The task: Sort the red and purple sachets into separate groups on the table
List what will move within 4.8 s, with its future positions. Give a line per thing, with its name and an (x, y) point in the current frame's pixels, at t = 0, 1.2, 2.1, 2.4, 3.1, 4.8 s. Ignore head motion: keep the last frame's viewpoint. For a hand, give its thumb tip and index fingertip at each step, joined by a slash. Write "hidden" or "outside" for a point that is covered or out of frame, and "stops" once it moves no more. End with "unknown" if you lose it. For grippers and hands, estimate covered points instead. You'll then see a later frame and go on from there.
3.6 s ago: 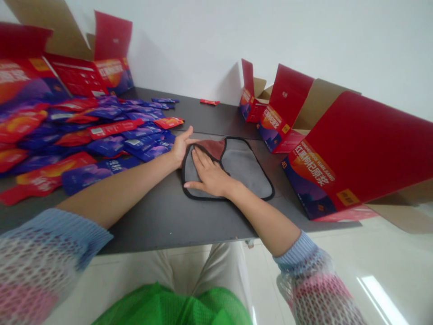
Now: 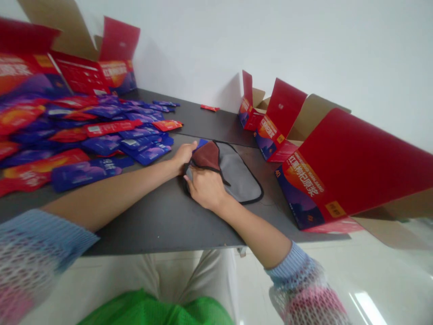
purple sachet: hidden hidden (188, 164) (189, 166) (187, 165) (195, 141)
right hand: (185, 176)/(188, 171) (191, 165)/(205, 143) (178, 183)/(198, 153) (185, 174)/(200, 148) (173, 192)/(191, 161) (194, 160)/(202, 155)

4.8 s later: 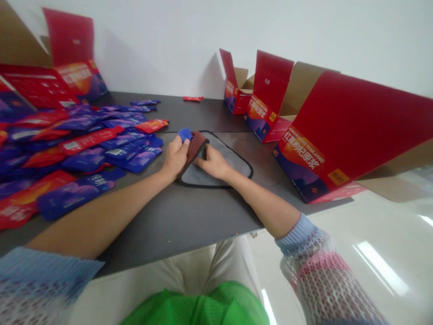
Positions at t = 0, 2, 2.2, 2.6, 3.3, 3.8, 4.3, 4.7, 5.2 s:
gray and maroon cloth: (214, 162) (209, 165) (208, 169) (216, 166) (231, 138) (209, 156) (212, 153) (202, 153) (210, 150)
left hand: (191, 139)/(191, 139) (174, 130)/(178, 130) (187, 134)/(189, 132) (199, 139)/(202, 140) (184, 133)/(191, 132) (173, 121)/(195, 134) (181, 128)/(208, 144) (169, 124)/(194, 128) (176, 125)/(206, 138)
right hand: (189, 157)/(196, 150) (186, 166)/(194, 165) (186, 164)/(196, 164) (198, 147)/(208, 158) (240, 131)/(230, 124) (184, 172)/(181, 165) (189, 153)/(191, 150) (179, 178)/(186, 171) (185, 162)/(193, 154)

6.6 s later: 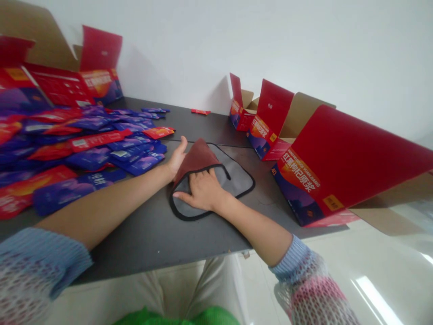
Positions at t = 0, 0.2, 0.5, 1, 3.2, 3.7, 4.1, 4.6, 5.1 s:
gray and maroon cloth: (210, 178) (210, 185) (208, 188) (210, 175) (226, 189) (227, 186) (227, 187) (231, 181) (235, 184)
right hand: (171, 194)/(188, 173) (172, 203)/(184, 186) (172, 205)/(180, 196) (173, 186)/(191, 174) (183, 189)/(188, 184) (182, 190)/(187, 184) (182, 190)/(187, 183) (193, 173)/(197, 170) (199, 176)/(206, 167)

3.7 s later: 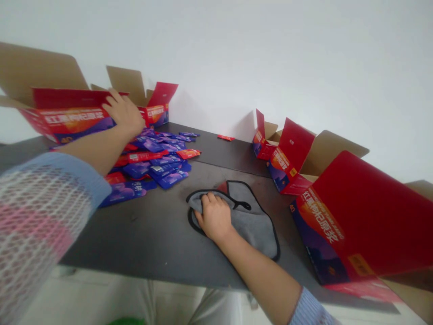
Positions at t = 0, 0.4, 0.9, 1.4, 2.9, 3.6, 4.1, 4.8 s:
gray and maroon cloth: (238, 215) (238, 216) (244, 210) (248, 214) (244, 205) (253, 215) (258, 229) (222, 195)
red sachet: (225, 138) (225, 138) (225, 138) (225, 138) (229, 142) (224, 177) hidden hidden
left hand: (133, 107)/(122, 99) (154, 109)/(136, 95) (173, 121)/(168, 109) unknown
right hand: (196, 210)/(202, 204) (196, 209)/(202, 203) (209, 195)/(213, 192) (214, 199)/(222, 191) (216, 209)/(223, 202) (220, 197)/(229, 196) (232, 203)/(235, 202) (199, 192)/(200, 184)

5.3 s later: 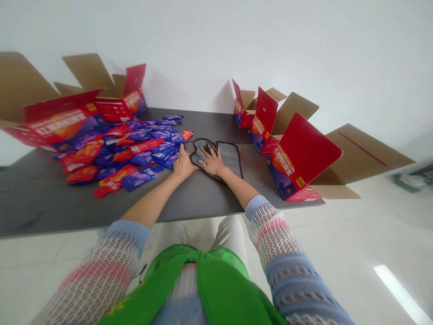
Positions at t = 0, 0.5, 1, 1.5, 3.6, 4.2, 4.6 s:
gray and maroon cloth: (219, 159) (216, 162) (223, 164) hidden (224, 157) (224, 156) (227, 154)
left hand: (201, 165)/(182, 143) (203, 170)/(183, 143) (203, 169)/(193, 145) (208, 169)/(201, 152) (212, 166)/(207, 157) stops
right hand: (198, 160)/(200, 150) (203, 153)/(202, 162) (210, 154)/(213, 164) unknown

